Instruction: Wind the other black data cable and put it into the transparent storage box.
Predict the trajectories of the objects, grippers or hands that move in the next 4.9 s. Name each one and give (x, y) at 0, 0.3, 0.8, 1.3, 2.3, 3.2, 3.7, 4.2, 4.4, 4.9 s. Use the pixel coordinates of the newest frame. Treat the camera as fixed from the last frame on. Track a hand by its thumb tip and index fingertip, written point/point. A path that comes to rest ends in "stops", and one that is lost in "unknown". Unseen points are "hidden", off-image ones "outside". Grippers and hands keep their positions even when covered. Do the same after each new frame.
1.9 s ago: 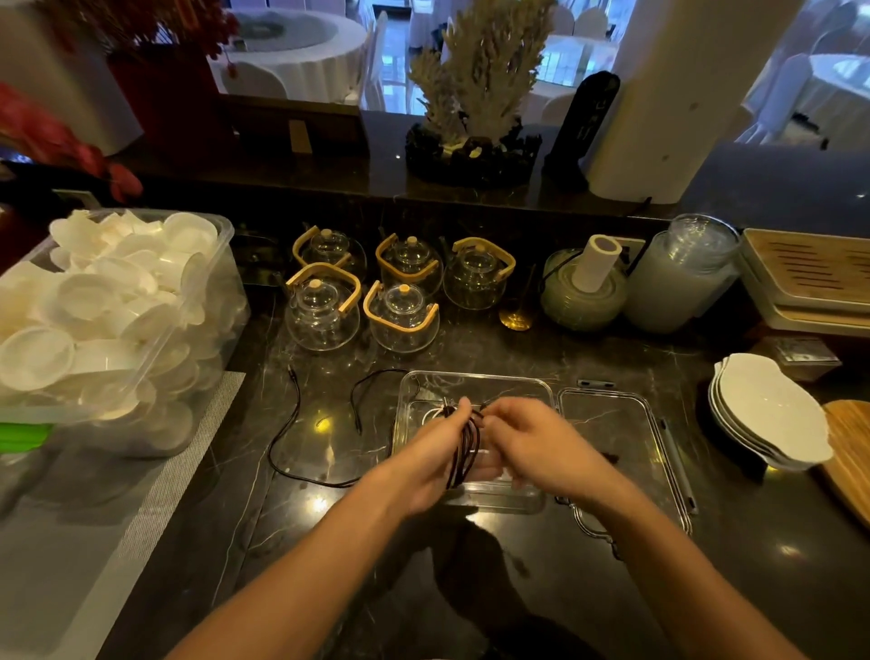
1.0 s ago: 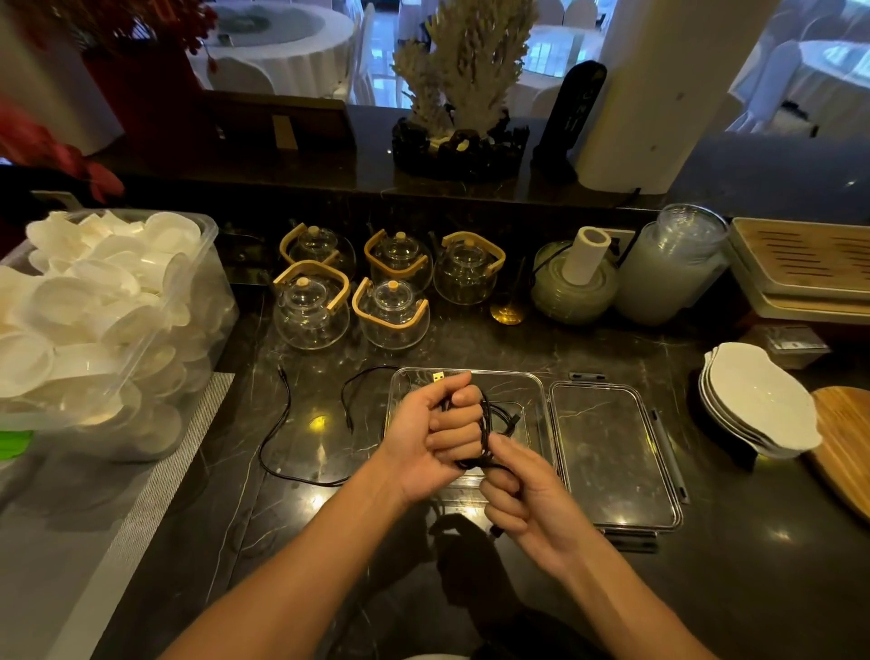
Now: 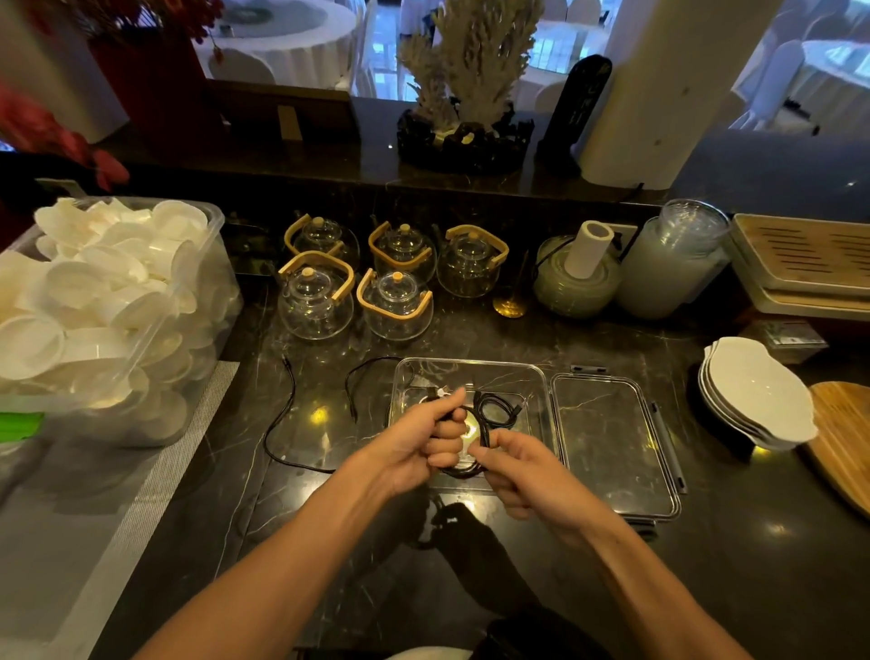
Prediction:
black data cable: (465, 441) (450, 408) (478, 420) (473, 427) (488, 425) (466, 450) (464, 452) (469, 432) (464, 433) (456, 436)
left hand: (467, 391)/(459, 417) (429, 359)/(434, 384) (464, 367)/(462, 393) (464, 377)/(459, 403) (478, 386)/(472, 412) (471, 402)/(461, 427) (467, 406)/(459, 427) (475, 398)/(464, 420) (466, 418)/(465, 418) (443, 427)/(449, 421)
right hand: (473, 451)/(476, 458) (491, 468)/(483, 457) (527, 411)/(510, 404) (485, 430)/(485, 437) (525, 405)/(514, 396) (469, 443)/(468, 442) (468, 432)/(469, 423) (490, 406)/(486, 399) (481, 410)/(476, 408) (464, 435)/(470, 430)

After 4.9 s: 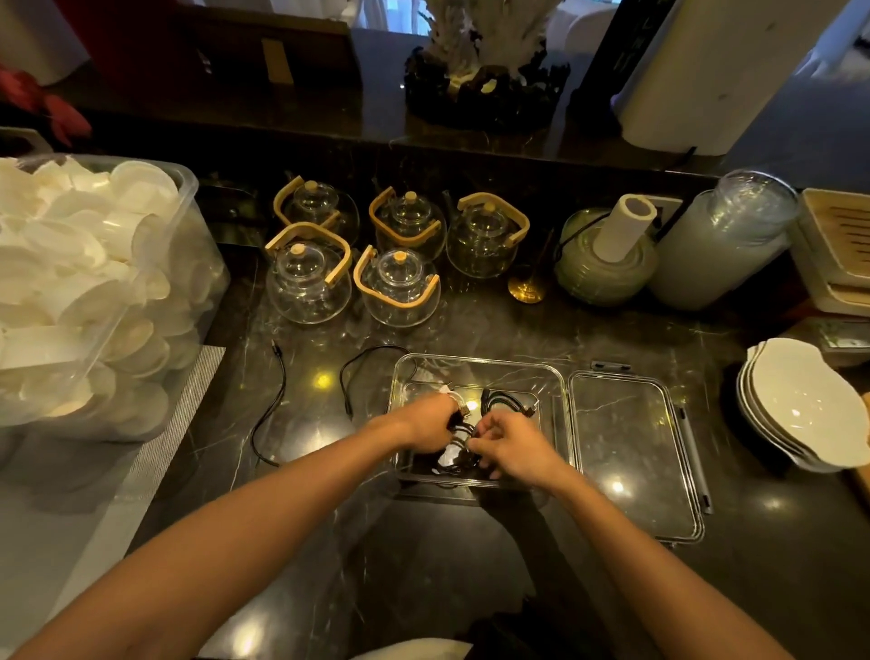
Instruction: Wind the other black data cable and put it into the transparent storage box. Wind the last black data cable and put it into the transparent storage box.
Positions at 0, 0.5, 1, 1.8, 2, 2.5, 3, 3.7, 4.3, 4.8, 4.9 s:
black data cable: (459, 446) (447, 454) (439, 454) (430, 454) (429, 456) (425, 448) stops
black data cable: (266, 459) (266, 459) (266, 459) (266, 459) (266, 459) (266, 459) (266, 459) (312, 475) (307, 456) (433, 492) (476, 505)
left hand: (446, 432)/(453, 424) (438, 431)/(448, 423) (431, 430)/(436, 416) (421, 415)/(431, 405) (422, 423)/(428, 410) (435, 406)/(445, 388) (344, 390)/(347, 379) (285, 410)/(270, 403) (275, 429)/(267, 444) (416, 495)/(423, 493) (449, 413)/(465, 441)
right hand: (469, 443)/(476, 438) (462, 446)/(469, 451) (455, 443)/(468, 448) (446, 451)/(460, 461) (437, 448)/(459, 463) (465, 415)/(482, 437) (453, 411)/(461, 423) (350, 373)/(340, 358) (262, 397)/(262, 434) (444, 369)/(443, 432) (474, 370)/(483, 439)

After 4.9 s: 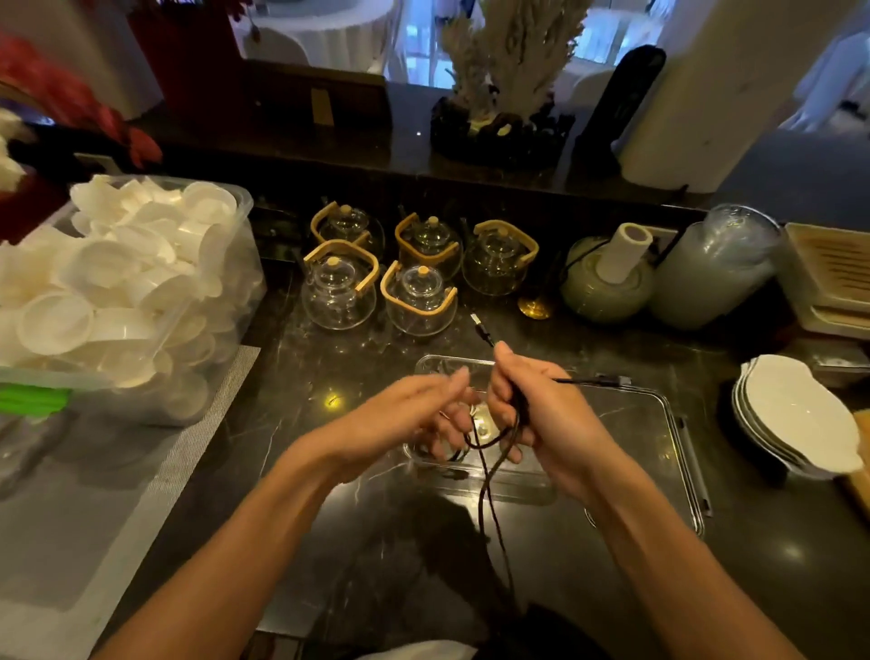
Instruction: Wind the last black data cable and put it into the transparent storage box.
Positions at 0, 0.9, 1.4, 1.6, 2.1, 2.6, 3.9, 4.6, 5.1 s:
black data cable: (498, 438) (600, 516) (598, 528) (561, 514) (527, 513) (502, 424) (487, 399) (499, 415) (495, 378)
left hand: (473, 374)/(484, 410) (547, 539)/(527, 532) (542, 403)/(561, 412) (520, 369)/(545, 391) (501, 353)/(536, 367) (501, 327)/(566, 356) (489, 305)/(532, 303) (500, 354)/(527, 360) (523, 328)/(539, 346)
right hand: (495, 342)/(502, 396) (522, 425)/(556, 465) (510, 472)/(523, 481) (485, 443)/(508, 465) (499, 415)/(491, 440) (502, 444)/(518, 477) (527, 449)/(543, 482) (518, 374)/(512, 399) (531, 446)/(564, 481)

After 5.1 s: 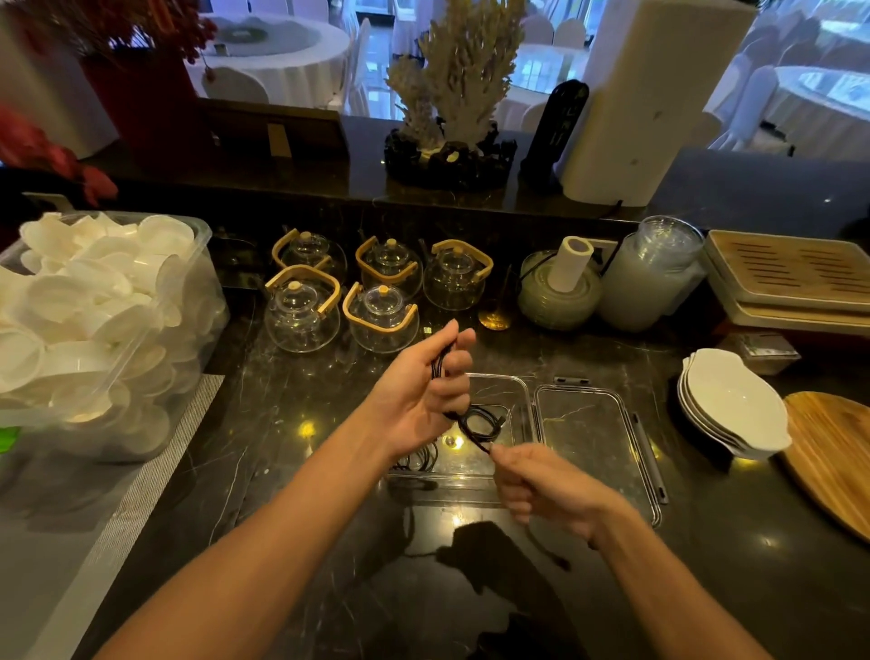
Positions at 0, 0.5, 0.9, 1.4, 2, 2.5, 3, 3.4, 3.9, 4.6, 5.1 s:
black data cable: (443, 381) (453, 429) (448, 397) (498, 408) (487, 418) (485, 439) (487, 424) (492, 431) (478, 427) (479, 443) (474, 451)
left hand: (467, 334)/(481, 349) (458, 387)/(493, 417) (441, 349)/(470, 357) (491, 371)/(465, 401) (479, 370)/(478, 413) (483, 398)/(488, 430) (473, 392)/(476, 426) (500, 398)/(493, 427) (475, 391)/(471, 425) (482, 413)/(487, 435) (480, 454)/(464, 444)
right hand: (484, 444)/(517, 475) (484, 393)/(486, 420) (472, 445)/(459, 459) (505, 426)/(490, 418) (495, 439)/(474, 431) (492, 418)/(497, 402) (528, 412)/(524, 404) (495, 429)/(480, 428) (489, 438)/(469, 430) (492, 436)/(490, 418) (481, 445)/(487, 426)

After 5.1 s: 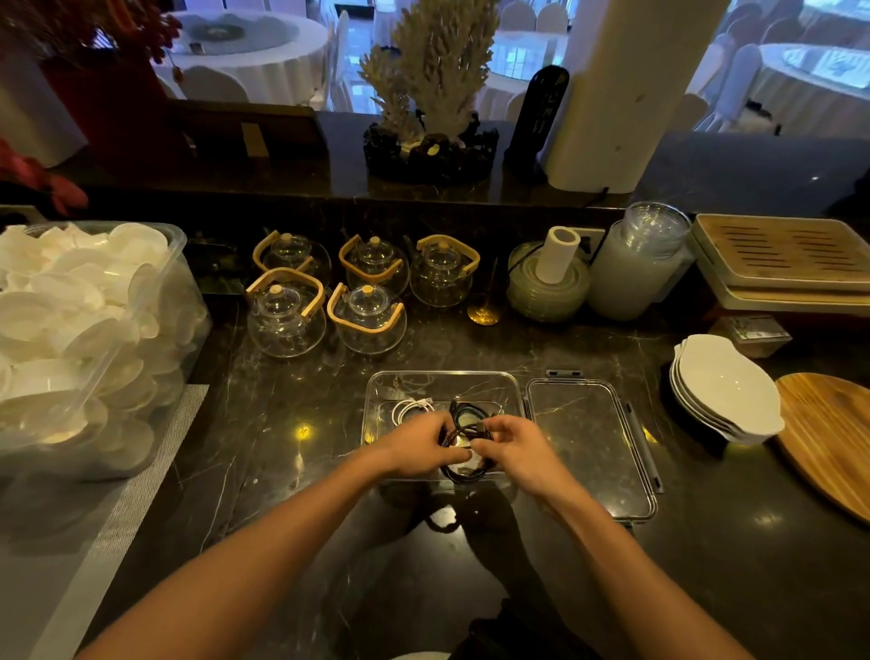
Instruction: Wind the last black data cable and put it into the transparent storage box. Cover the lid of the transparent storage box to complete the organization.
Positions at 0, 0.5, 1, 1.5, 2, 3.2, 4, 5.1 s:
transparent lid with dark latches: (590, 446) (590, 446) (590, 446) (590, 446) (582, 448) (625, 410) (459, 394) (448, 421)
left hand: (471, 454)/(455, 445) (463, 430)/(455, 428) (454, 444)/(443, 439) (586, 455)/(586, 439) (584, 545)/(593, 483) (565, 374)/(565, 375) (374, 419)/(371, 412) (369, 406)/(369, 397)
right hand: (472, 445)/(477, 425) (487, 436)/(489, 424) (482, 440)/(482, 441) (596, 519)/(602, 487) (601, 546)/(613, 518) (715, 338)/(717, 317) (552, 364)/(551, 364) (531, 411)/(536, 435)

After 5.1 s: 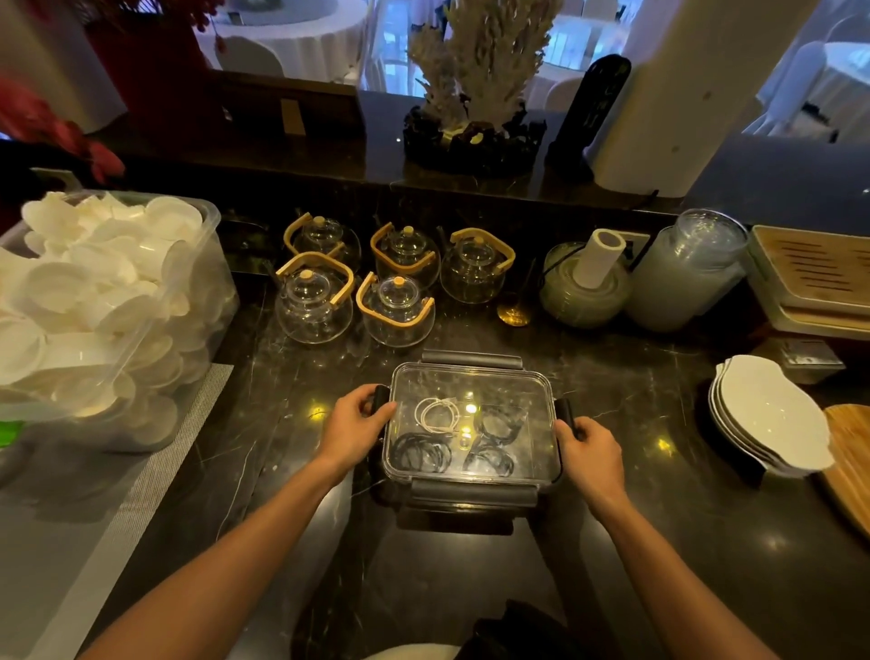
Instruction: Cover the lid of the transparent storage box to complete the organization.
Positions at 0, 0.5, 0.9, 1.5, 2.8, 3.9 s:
transparent lid with dark latches: (472, 423) (473, 428) (473, 429) (475, 429) (471, 422) (474, 375)
transparent storage box: (470, 441) (470, 441) (470, 441) (470, 441) (469, 437) (473, 386)
left hand: (394, 403)/(395, 393) (390, 408)/(378, 408) (391, 408)/(396, 422) (474, 397)/(476, 361) (425, 440)/(406, 396) (454, 408)/(443, 372)
right hand: (561, 423)/(565, 448) (561, 430)/(570, 426) (560, 430)/(550, 458) (479, 513)/(515, 436) (492, 492)/(510, 429) (500, 408)/(517, 381)

